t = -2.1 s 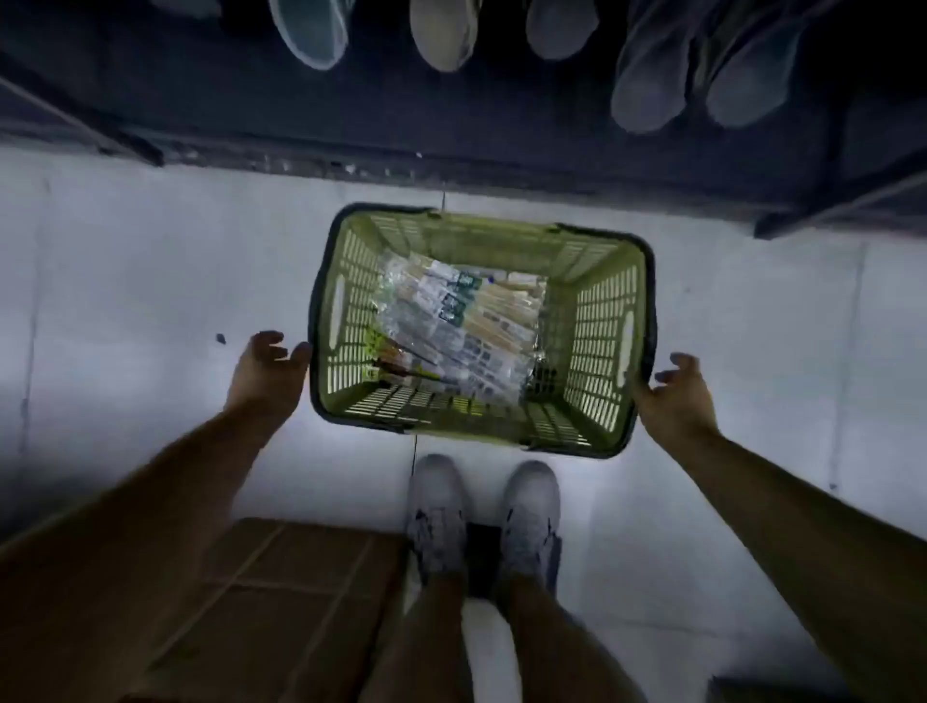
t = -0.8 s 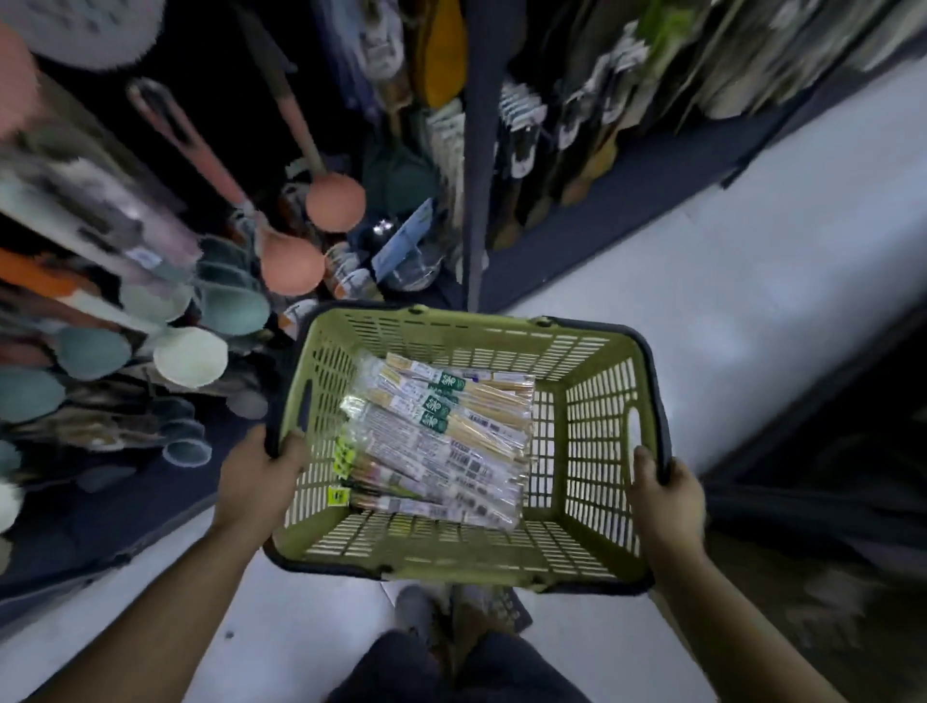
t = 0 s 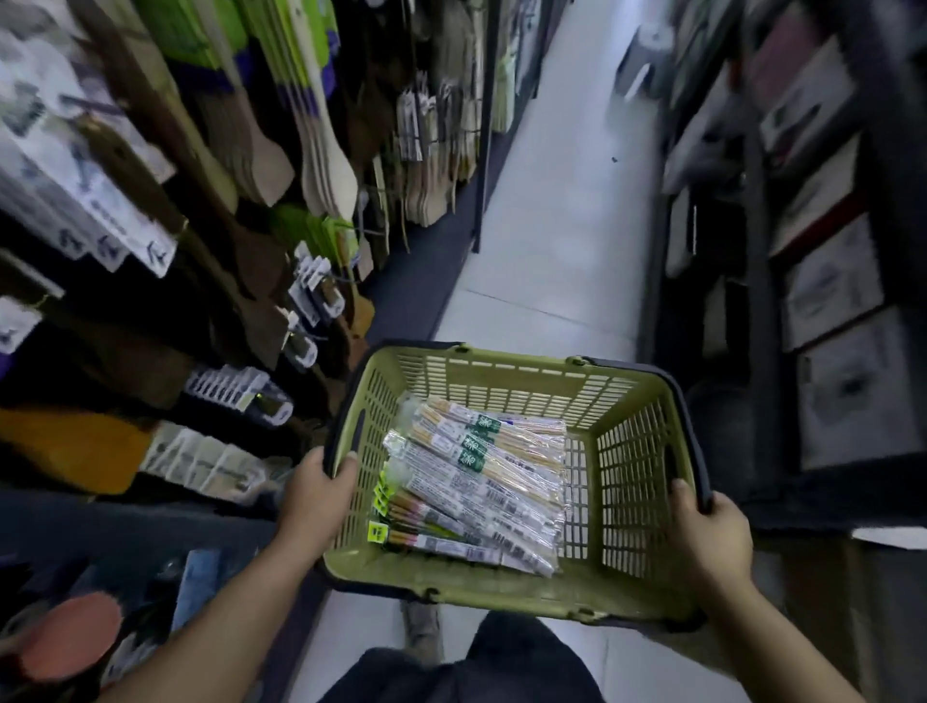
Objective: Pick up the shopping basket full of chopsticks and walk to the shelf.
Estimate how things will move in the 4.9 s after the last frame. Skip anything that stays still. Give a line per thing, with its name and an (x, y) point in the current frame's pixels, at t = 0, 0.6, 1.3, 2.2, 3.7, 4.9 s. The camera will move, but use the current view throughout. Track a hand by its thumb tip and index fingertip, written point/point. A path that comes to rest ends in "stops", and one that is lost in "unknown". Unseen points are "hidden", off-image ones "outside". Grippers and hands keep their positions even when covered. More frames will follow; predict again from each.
green shopping basket: (514, 481) (565, 272) (600, 125) (645, 7) outside outside
left hand: (352, 457)/(351, 470) (444, 227)/(439, 237) (508, 94)/(506, 99) outside outside outside
right hand: (684, 481)/(676, 504) (700, 281)/(698, 304) (706, 125)/(703, 152) outside/(721, 15) outside outside

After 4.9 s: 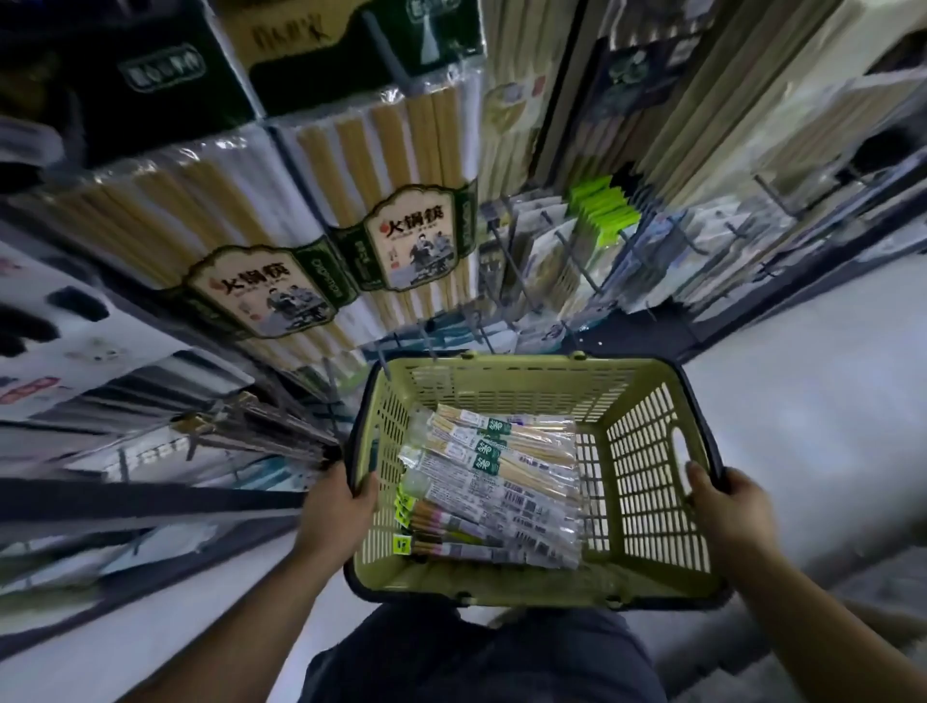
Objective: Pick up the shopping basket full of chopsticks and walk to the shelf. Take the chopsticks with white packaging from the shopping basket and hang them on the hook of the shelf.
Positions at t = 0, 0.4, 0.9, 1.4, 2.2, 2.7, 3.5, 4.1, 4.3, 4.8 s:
green shopping basket: (533, 481) (548, 482) (527, 505) (495, 496) stops
bunch of white chopstick packs: hidden hidden hidden hidden (465, 494) (461, 491) (454, 508) (426, 514) (427, 514) (434, 518)
left hand: (374, 470)/(361, 488) (408, 526)/(401, 541) (433, 556)/(431, 572) (418, 521)/(422, 540) (416, 516)/(413, 527) (416, 514)/(413, 526) (448, 500)/(456, 507) (422, 507)/(424, 507) (423, 507)/(426, 507) (429, 508)/(434, 509)
right hand: (693, 465)/(690, 489) (666, 412)/(680, 441) (606, 443)/(619, 462) (560, 451)/(570, 465) (494, 501)/(492, 498) (473, 497)/(474, 487) (461, 521)/(461, 512) (467, 494)/(466, 470) (468, 489)/(467, 468) (463, 485)/(463, 478)

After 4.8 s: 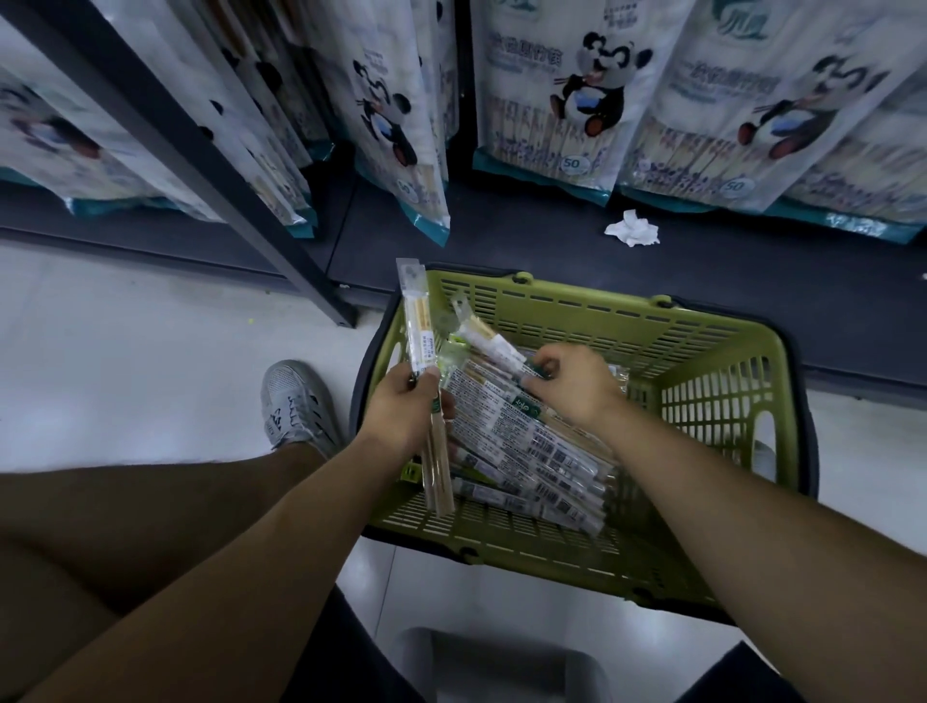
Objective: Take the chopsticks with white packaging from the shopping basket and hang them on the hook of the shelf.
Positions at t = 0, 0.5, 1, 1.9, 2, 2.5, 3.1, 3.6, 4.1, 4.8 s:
bunch of white chopstick packs: (427, 386) (423, 403) (408, 396) (395, 394) (398, 397) (438, 384) (483, 358) hidden hidden hidden
white chopstick pack: (529, 373) (465, 409) (422, 401) hidden hidden hidden hidden hidden hidden hidden
few white chopstick packs: hidden hidden hidden (529, 391) (527, 394) (477, 375) hidden hidden hidden hidden
left hand: (432, 364)/(440, 374) (435, 373)/(449, 364) (422, 376)/(426, 372) (415, 369)/(415, 372) (415, 367)/(416, 369) (436, 357)/(441, 340) (517, 300)/(505, 242) unknown
right hand: (521, 376)/(528, 366) (447, 390)/(447, 380) (493, 364)/(480, 360) (525, 417)/(534, 407) (527, 410)/(537, 408) (455, 381)/(473, 399) (537, 199)/(540, 227) unknown

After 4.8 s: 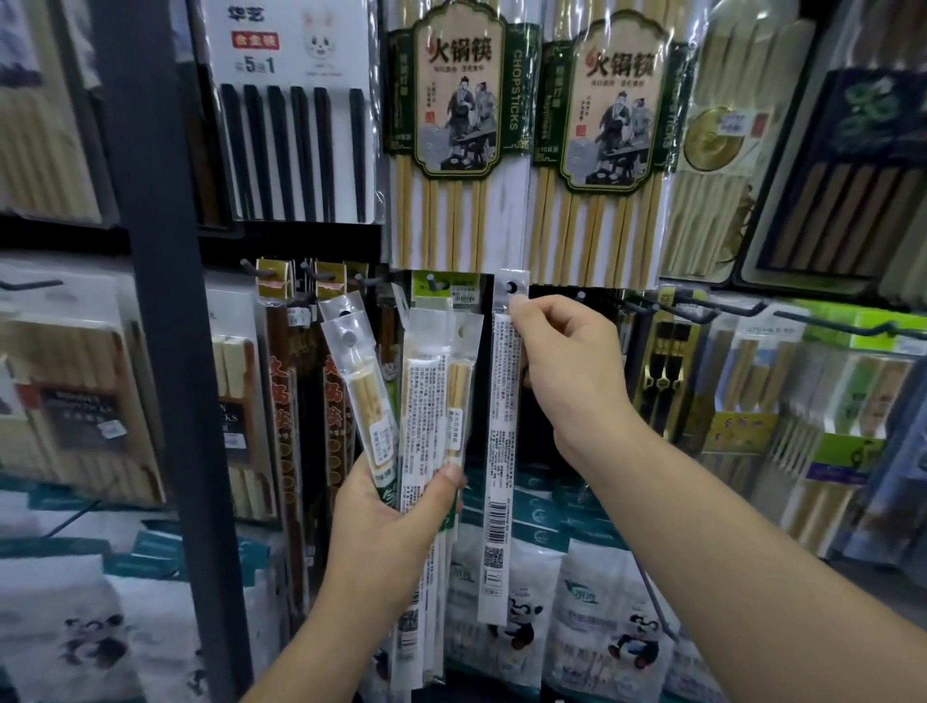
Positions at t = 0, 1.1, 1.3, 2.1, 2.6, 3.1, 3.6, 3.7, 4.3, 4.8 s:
bunch of white chopstick packs: (417, 478) (440, 480) (426, 468) (432, 471) (445, 472) (413, 465) (410, 466) (414, 467) (428, 468) (415, 465)
white chopstick pack: (501, 446) (502, 482) (503, 490) hidden hidden hidden hidden hidden hidden hidden
white chopstick pack: (455, 449) (483, 472) (485, 453) (497, 417) hidden hidden hidden hidden hidden hidden
white chopstick pack: hidden hidden hidden hidden (486, 477) (504, 451) (502, 453) (505, 449) (494, 434) hidden
white chopstick pack: hidden hidden hidden hidden hidden (450, 428) (449, 433) (453, 434) (468, 470) (488, 448)
left hand: (455, 471)/(441, 445) (482, 462)/(466, 422) (463, 448)/(449, 412) (470, 467)/(457, 428) (482, 461)/(480, 424) (446, 444)/(438, 413) (445, 444)/(438, 413) (447, 446)/(444, 420) (466, 450)/(461, 413) (451, 446)/(457, 450)
right hand: (516, 297)/(498, 329) (501, 337)/(492, 368) (516, 313)/(508, 347) (529, 330)/(521, 356) (508, 348)/(496, 373) (525, 307)/(507, 338) (517, 304)/(506, 346) (516, 309)/(505, 350) (494, 347)/(488, 374) (518, 299)/(501, 329)

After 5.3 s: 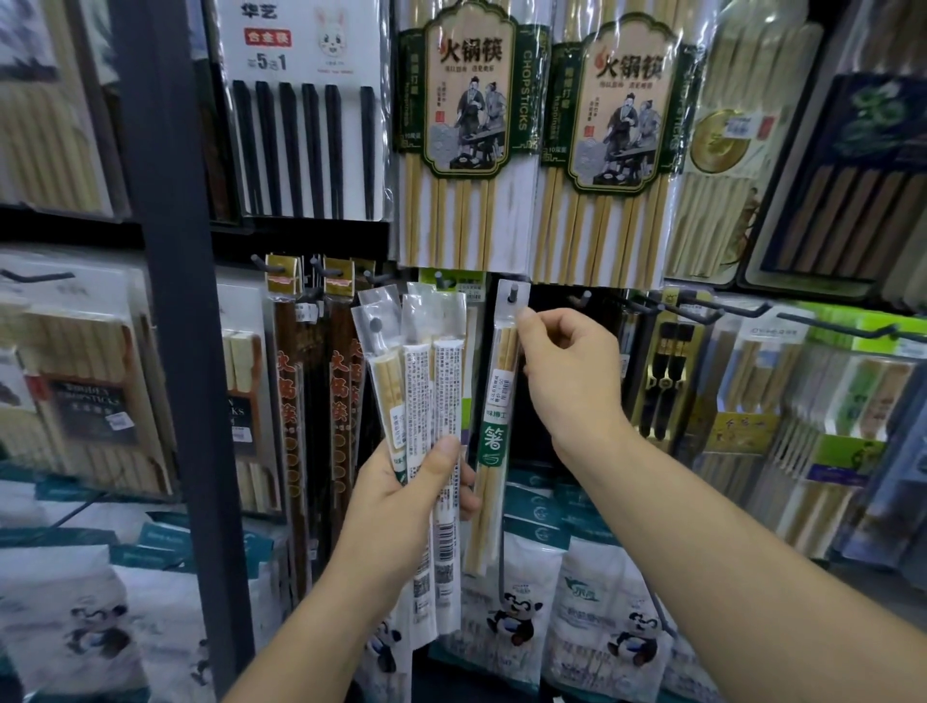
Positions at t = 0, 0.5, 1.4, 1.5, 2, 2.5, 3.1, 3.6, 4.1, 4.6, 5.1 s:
bunch of white chopstick packs: (426, 461) (424, 467) (425, 474) (425, 473) (426, 471) (428, 469) (416, 469) (417, 460) (415, 452) (407, 464) (417, 467)
white chopstick pack: (448, 461) (463, 471) (493, 437) (493, 434) (491, 405) (491, 405) hidden hidden hidden hidden hidden
white chopstick pack: hidden hidden (457, 423) (460, 423) (461, 420) (460, 447) (496, 457) (504, 433) (486, 440) hidden hidden
white chopstick pack: hidden hidden hidden hidden hidden hidden (424, 476) (426, 464) (440, 470) (497, 471) (506, 421)
left hand: (450, 437)/(463, 434) (478, 443)/(475, 426) (459, 432)/(464, 432) (454, 430)/(462, 440) (454, 426)/(460, 452) (447, 445)/(471, 413) (435, 431)/(455, 438) (438, 432)/(453, 434) (422, 417)/(466, 436) (414, 423)/(442, 452) (415, 426)/(445, 456)
right hand: (525, 307)/(514, 336) (494, 329)/(485, 351) (525, 295)/(513, 329) (525, 295)/(513, 327) (512, 339)/(503, 364) (473, 355)/(469, 382) (515, 310)/(503, 339) (514, 327)/(514, 366) (479, 335)/(473, 365) (524, 305)/(526, 351) (520, 330)/(524, 369)

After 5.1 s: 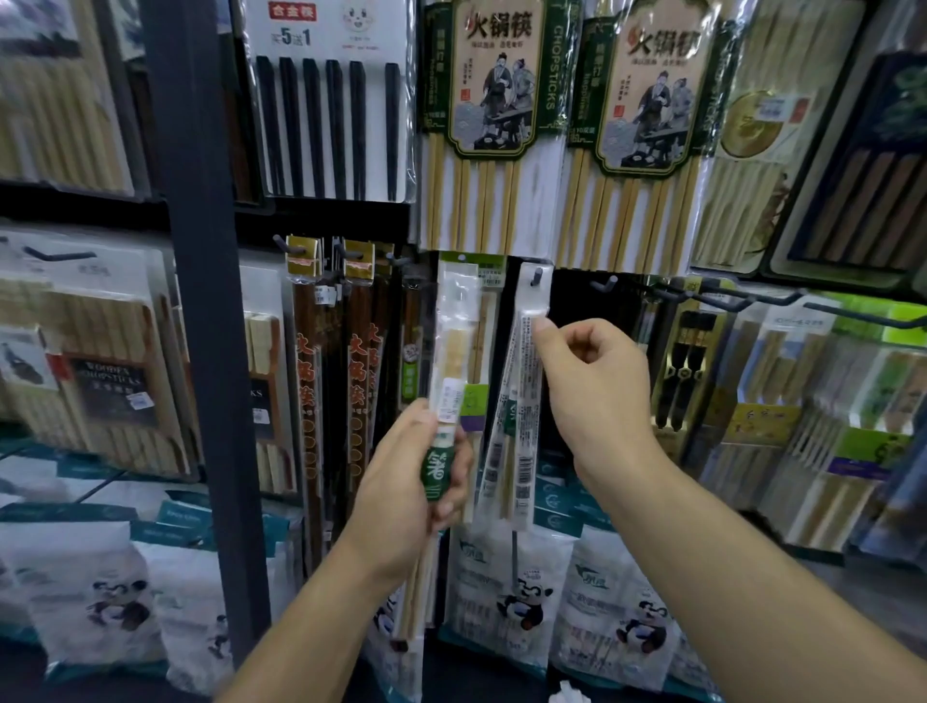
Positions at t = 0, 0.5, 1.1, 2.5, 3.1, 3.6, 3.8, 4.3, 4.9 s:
bunch of white chopstick packs: (439, 449) (448, 432) hidden hidden hidden hidden hidden hidden hidden
white chopstick pack: hidden (508, 440) (526, 422) hidden hidden hidden hidden hidden hidden
white chopstick pack: hidden hidden (459, 445) (513, 429) (516, 395) (518, 376) (519, 369) (528, 402) hidden
left hand: (437, 408)/(466, 439) (456, 409)/(478, 439) (470, 420)/(494, 434) (514, 423)/(517, 432) (515, 353)/(499, 329) (516, 327)/(525, 320) (515, 326)/(520, 325) (525, 431)/(517, 384) outside
right hand: (543, 315)/(546, 354) (540, 292)/(527, 339) (531, 309)/(540, 353) (547, 283)/(537, 330) (530, 348)/(548, 320) (526, 334)/(523, 312) (522, 333)/(518, 310) (550, 487)/(561, 438) outside

